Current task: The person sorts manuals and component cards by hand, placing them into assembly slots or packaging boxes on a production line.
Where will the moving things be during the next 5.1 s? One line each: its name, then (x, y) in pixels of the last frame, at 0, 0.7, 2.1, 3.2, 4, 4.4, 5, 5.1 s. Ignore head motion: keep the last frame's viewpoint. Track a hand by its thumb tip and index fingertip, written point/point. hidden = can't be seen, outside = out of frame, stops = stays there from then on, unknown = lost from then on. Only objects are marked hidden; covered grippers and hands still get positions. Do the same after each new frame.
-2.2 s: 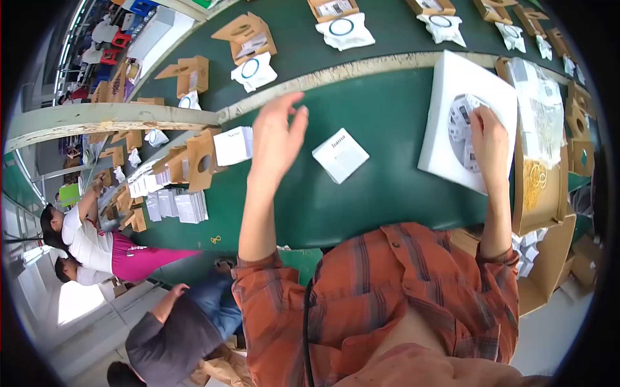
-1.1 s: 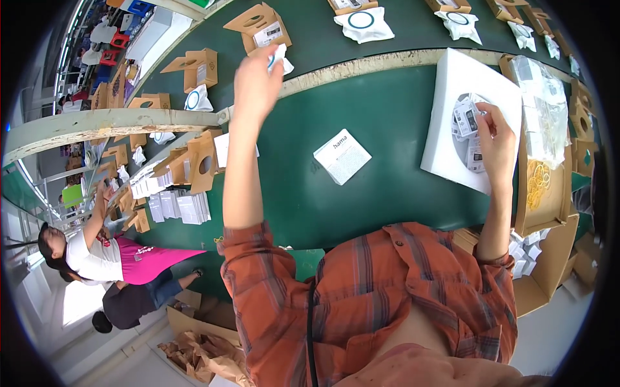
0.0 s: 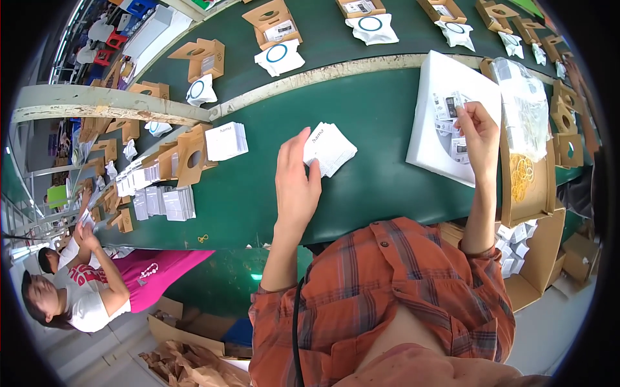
small printed component card: (449, 105) (375, 142) (352, 133) (232, 44) (286, 18) stops
white Hama manual: (323, 146) (362, 142) (341, 138) (228, 46) (283, 19) stops
small printed component card: hidden hidden hidden hidden (458, 106) (440, 120) (389, 139) (379, 143)
white Hama manual: hidden (335, 142) (335, 142) (335, 142) (330, 150) (320, 151) (310, 157) (305, 156)
left hand: (314, 161)/(306, 131) (351, 151)/(350, 129) (325, 148)/(328, 141) (221, 48)/(220, 48) (334, 175)/(314, 134) (323, 175)/(303, 136) (307, 174)/(297, 143) (303, 169)/(292, 142)
right hand: (460, 111)/(459, 114) (379, 149)/(384, 147) (443, 129)/(445, 109) (446, 127)/(448, 114) (463, 105)/(465, 109) (450, 119)/(449, 122) (400, 136)/(401, 140) (391, 140)/(392, 144)

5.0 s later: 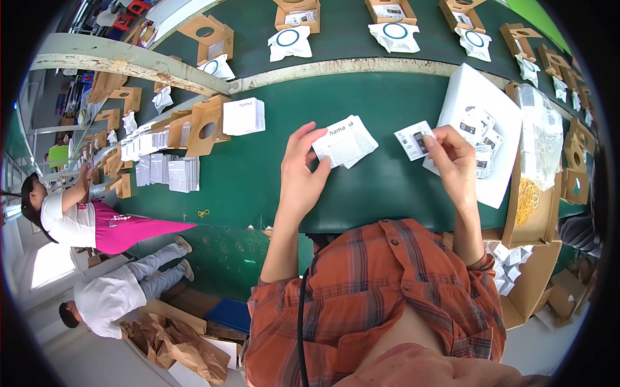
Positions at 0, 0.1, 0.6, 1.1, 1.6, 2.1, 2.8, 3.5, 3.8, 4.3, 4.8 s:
small printed component card: (416, 140) (406, 143) (386, 141) (403, 141) (365, 120) (227, 77) (219, 28) (268, 22) stops
white Hama manual: (336, 144) (332, 142) (379, 142) (407, 140) (364, 119) (245, 79) (221, 31) (265, 23) stops
white Hama manual: (360, 138) (360, 138) (360, 138) (360, 138) (360, 138) (360, 138) (360, 138) (360, 138) (360, 138) (352, 140) (343, 140)
left hand: (328, 161)/(324, 128) (326, 156)/(320, 127) (358, 145)/(363, 130) (383, 154)/(385, 138) (344, 134)/(344, 126) (267, 82)/(262, 74) (231, 37)/(229, 35) (240, 45)/(239, 40) (284, 67)/(281, 56) (346, 164)/(334, 123) (335, 162)/(329, 123)
right hand: (427, 139)/(427, 144) (418, 141)/(418, 146) (396, 142)/(398, 140) (399, 144)/(407, 137) (472, 138)/(476, 122) (473, 139)/(478, 119) (475, 132)/(479, 129) (478, 128)/(478, 128) (480, 131)/(481, 127) (483, 132)/(485, 131) (485, 134)/(482, 139)

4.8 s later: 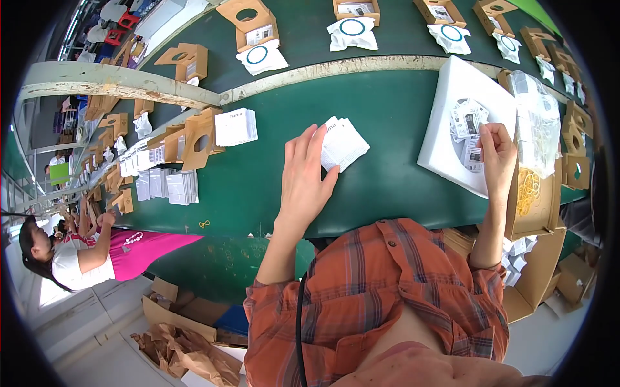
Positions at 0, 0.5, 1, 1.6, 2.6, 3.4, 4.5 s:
small printed component card: (475, 123) (477, 117) (477, 117) (476, 115) (388, 140) (326, 112) (240, 43)
white Hama manual: (338, 144) (337, 146) (339, 146) (346, 142) (381, 138) (320, 111) (237, 44)
left hand: (332, 167)/(323, 129) (323, 162)/(323, 135) (334, 164)/(320, 131) (336, 166)/(328, 130) (366, 152)/(367, 130) (311, 120)/(316, 113) (229, 51)/(224, 47)
right hand: (482, 127)/(480, 132) (475, 129)/(471, 131) (473, 129)/(470, 133) (472, 129)/(469, 133) (400, 146)/(403, 145) (465, 127)/(472, 114) (472, 122)/(474, 112)

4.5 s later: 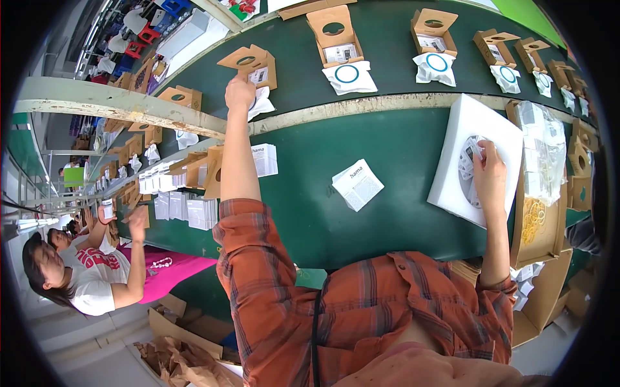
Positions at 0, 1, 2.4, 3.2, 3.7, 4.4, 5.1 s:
small printed component card: (259, 76) (278, 87) stops
white Hama manual: (256, 77) (274, 88) stops
small printed component card: hidden (479, 145) (389, 166) (384, 163) (402, 178) (414, 180) (406, 202)
white Hama manual: (357, 185) (361, 180) (355, 174) (375, 171) (397, 182) (410, 183) (400, 199)
left hand: (248, 83)/(243, 78) (355, 206)/(346, 172) (351, 189)/(332, 170) (351, 179)/(347, 174) (378, 190)/(383, 185) (393, 205)/(402, 196) (394, 215)/(399, 206)
right hand: (479, 156)/(481, 146) (487, 146)/(485, 146) (403, 169)/(404, 168) (396, 161)/(397, 163) (408, 180)/(410, 181) (423, 186)/(424, 182) (414, 210)/(426, 193)

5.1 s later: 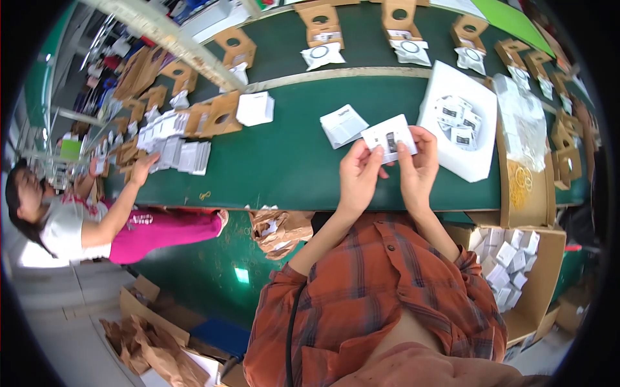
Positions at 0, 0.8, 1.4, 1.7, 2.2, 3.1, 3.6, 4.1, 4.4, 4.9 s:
small printed component card: (392, 141) (295, 58) (246, 51) (256, 51) (305, 16) stops
white Hama manual: (387, 139) (292, 58) (243, 51) (253, 51) (303, 16) stops
white Hama manual: (344, 126) (344, 126) (344, 126) (344, 126) (344, 126) (345, 126) (339, 126) (326, 133) (334, 131) (347, 134)
left hand: (381, 148)/(386, 142) (290, 90)/(290, 86) (237, 60)/(238, 60) (245, 57)/(243, 55) (349, 148)/(343, 107) (330, 148)/(335, 112) (328, 147)/(330, 116) (318, 137)/(315, 115) (323, 129)/(322, 115) (336, 132)/(336, 121)
right hand: (401, 145)/(411, 129) (457, 131)/(459, 113) (458, 127)/(462, 111) (460, 126)/(464, 112) (461, 120)/(464, 113) (457, 124)/(463, 115) (459, 129)/(464, 120) (456, 127)/(460, 114) (455, 127)/(461, 114) (462, 119)/(466, 121)

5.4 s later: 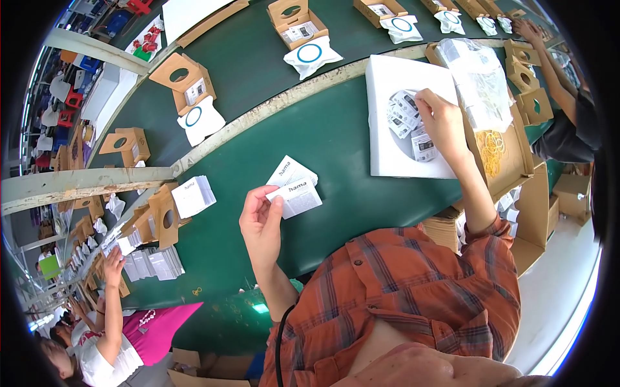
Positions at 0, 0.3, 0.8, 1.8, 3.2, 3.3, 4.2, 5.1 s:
small printed component card: (414, 101) (415, 95) (340, 156) (243, 172) (152, 126) (156, 127) (172, 115) (172, 115)
white Hama manual: (295, 197) (289, 201) (308, 182) (248, 170) (150, 128) (155, 129) (170, 117) (170, 117)
small printed component card: hidden hidden hidden hidden (409, 117) (407, 117) (413, 112) (413, 104)
left hand: (279, 197)/(276, 188) (273, 198)/(270, 187) (305, 191)/(292, 161) (255, 171)/(256, 165) (144, 130)/(140, 131) (148, 132)/(144, 133) (297, 204)/(278, 170) (289, 207)/(274, 173)
right hand: (420, 103)/(419, 100) (427, 100)/(431, 107) (366, 150)/(368, 153) (408, 123)/(414, 110) (416, 114)/(418, 110) (416, 116)/(418, 110) (422, 107)/(424, 107) (426, 103)/(425, 101)

